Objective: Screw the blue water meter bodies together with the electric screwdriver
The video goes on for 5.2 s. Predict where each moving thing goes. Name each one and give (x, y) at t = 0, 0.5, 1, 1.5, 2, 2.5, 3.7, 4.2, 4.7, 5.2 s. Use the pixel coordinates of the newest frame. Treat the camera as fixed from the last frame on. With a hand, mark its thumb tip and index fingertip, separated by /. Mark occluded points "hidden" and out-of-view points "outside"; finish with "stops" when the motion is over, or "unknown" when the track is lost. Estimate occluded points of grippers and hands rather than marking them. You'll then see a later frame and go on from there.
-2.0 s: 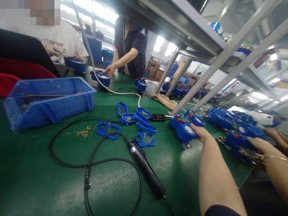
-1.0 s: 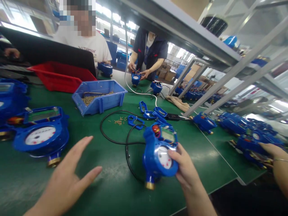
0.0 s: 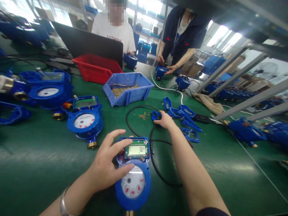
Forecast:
blue water meter with lit display: (133, 171) (133, 171) (133, 171) (133, 171) (133, 171) (133, 171) (137, 171) (136, 172) (136, 165) (138, 165)
blue plastic meter cover: (156, 116) (171, 110) (170, 153) (169, 161) (173, 167) (153, 145) (134, 148) (134, 149) (135, 150) (142, 194)
left hand: (130, 159)/(131, 140) (136, 162)/(136, 146) (162, 185)/(160, 158) outside/(181, 170) (175, 201)/(173, 164) (114, 135)/(117, 131) (129, 154)/(128, 139) (129, 154)/(126, 139) (132, 159)/(128, 135) (123, 180)/(137, 155)
right hand: (156, 114)/(158, 111) (165, 111)/(175, 101) (190, 147)/(166, 131) (189, 157)/(168, 152) (197, 165)/(175, 151) (146, 164)/(161, 125) (143, 128)/(138, 130) (138, 131)/(133, 141) (142, 132)/(136, 137) (143, 206)/(142, 144)

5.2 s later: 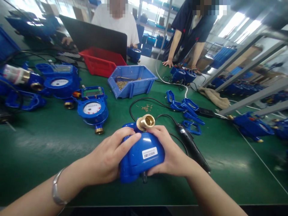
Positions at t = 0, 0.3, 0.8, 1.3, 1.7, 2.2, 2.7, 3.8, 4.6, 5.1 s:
blue water meter with lit display: (140, 151) (136, 155) (135, 151) (134, 148) (133, 143) (131, 140) (131, 140) (133, 138) (133, 140) (134, 138)
blue plastic meter cover: (143, 170) (138, 176) (136, 171) (133, 168) (132, 162) (130, 158) (131, 157) (131, 155) (132, 157) (133, 154)
left hand: (127, 157)/(140, 134) (124, 163)/(132, 140) (125, 158)/(131, 136) (125, 156)/(129, 131) (123, 153)/(128, 127) (124, 152)/(127, 123) (131, 166)/(137, 137) (130, 170)/(136, 134) (131, 163)/(141, 135) (131, 160)/(138, 131)
right hand: (144, 177)/(144, 128) (139, 184)/(143, 135) (153, 163)/(145, 164) (151, 160)/(143, 156) (149, 159)/(136, 158) (149, 153)/(136, 152) (149, 149)/(139, 148) (149, 148)/(134, 148) (140, 151)/(138, 149) (137, 151)/(142, 144)

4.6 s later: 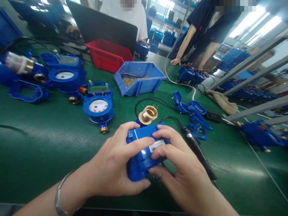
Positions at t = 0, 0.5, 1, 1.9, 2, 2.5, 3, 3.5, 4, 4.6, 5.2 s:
blue water meter with lit display: (145, 148) (146, 145) (145, 145) (143, 143) (143, 144) (144, 144) (143, 144) (144, 144) (143, 151) (138, 167) (141, 152)
blue plastic meter cover: (144, 167) (145, 164) (144, 163) (142, 162) (142, 163) (143, 163) (143, 163) (144, 163) (143, 172) (137, 200) hidden
left hand: (140, 171)/(154, 142) (141, 168)/(151, 138) (140, 169)/(150, 137) (139, 168)/(148, 136) (139, 167)/(148, 136) (138, 168)/(148, 137) (138, 168)/(147, 137) (138, 168)/(148, 137) (133, 176)/(145, 149) (124, 149)/(138, 157) (138, 150)/(141, 148)
right hand: (152, 161)/(153, 160) (150, 160)/(156, 154) (149, 159)/(156, 153) (152, 159)/(157, 153) (153, 158)/(155, 154) (155, 158)/(159, 154) (158, 155)/(163, 151) (159, 154)/(165, 151) (148, 167)/(147, 126) (150, 183)/(148, 168) (156, 162)/(142, 157)

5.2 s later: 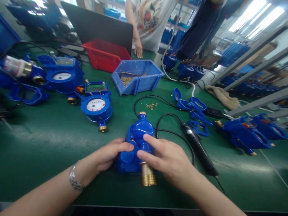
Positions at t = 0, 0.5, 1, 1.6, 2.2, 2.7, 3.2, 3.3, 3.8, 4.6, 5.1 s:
blue water meter with lit display: (139, 148) (136, 145) (137, 144) (130, 132) stops
small brass screw: hidden hidden hidden hidden (152, 106) (156, 111) (144, 126) (142, 128) hidden hidden hidden
left hand: (136, 147)/(139, 145) (133, 144)/(139, 140) (133, 142)/(139, 138) (127, 130)/(131, 131) (126, 130)/(130, 131) (126, 130)/(129, 131) (126, 130)/(129, 132) (126, 130)/(129, 131) stops
right hand: (153, 157)/(140, 153) (139, 153)/(136, 152) (139, 144)/(138, 145) (153, 107)/(153, 106) (149, 105)/(151, 103) (158, 105)/(157, 105) (145, 126)/(143, 126) (143, 128)/(141, 128) (154, 122)/(149, 120) (148, 144)/(150, 147) (146, 137)/(152, 133)

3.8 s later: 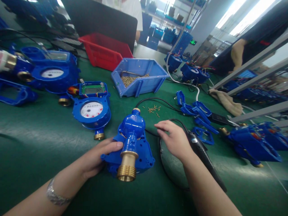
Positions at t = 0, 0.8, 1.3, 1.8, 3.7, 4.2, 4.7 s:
blue water meter with lit display: (130, 145) (130, 144) (131, 144) (130, 143) hidden hidden (123, 146)
right hand: (157, 131)/(152, 128) (152, 161)/(155, 164) (149, 150)/(156, 146) (156, 110)/(156, 111) unknown

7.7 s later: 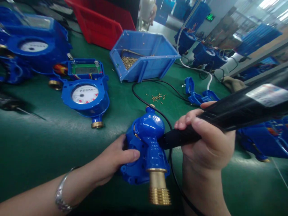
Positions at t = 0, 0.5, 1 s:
black electric screwdriver: (230, 113) (244, 118) hidden
left hand: (143, 151)/(141, 136) (143, 154)/(145, 141) (142, 154)/(145, 143)
right hand: (192, 119)/(205, 104) (196, 124)/(213, 99) unknown

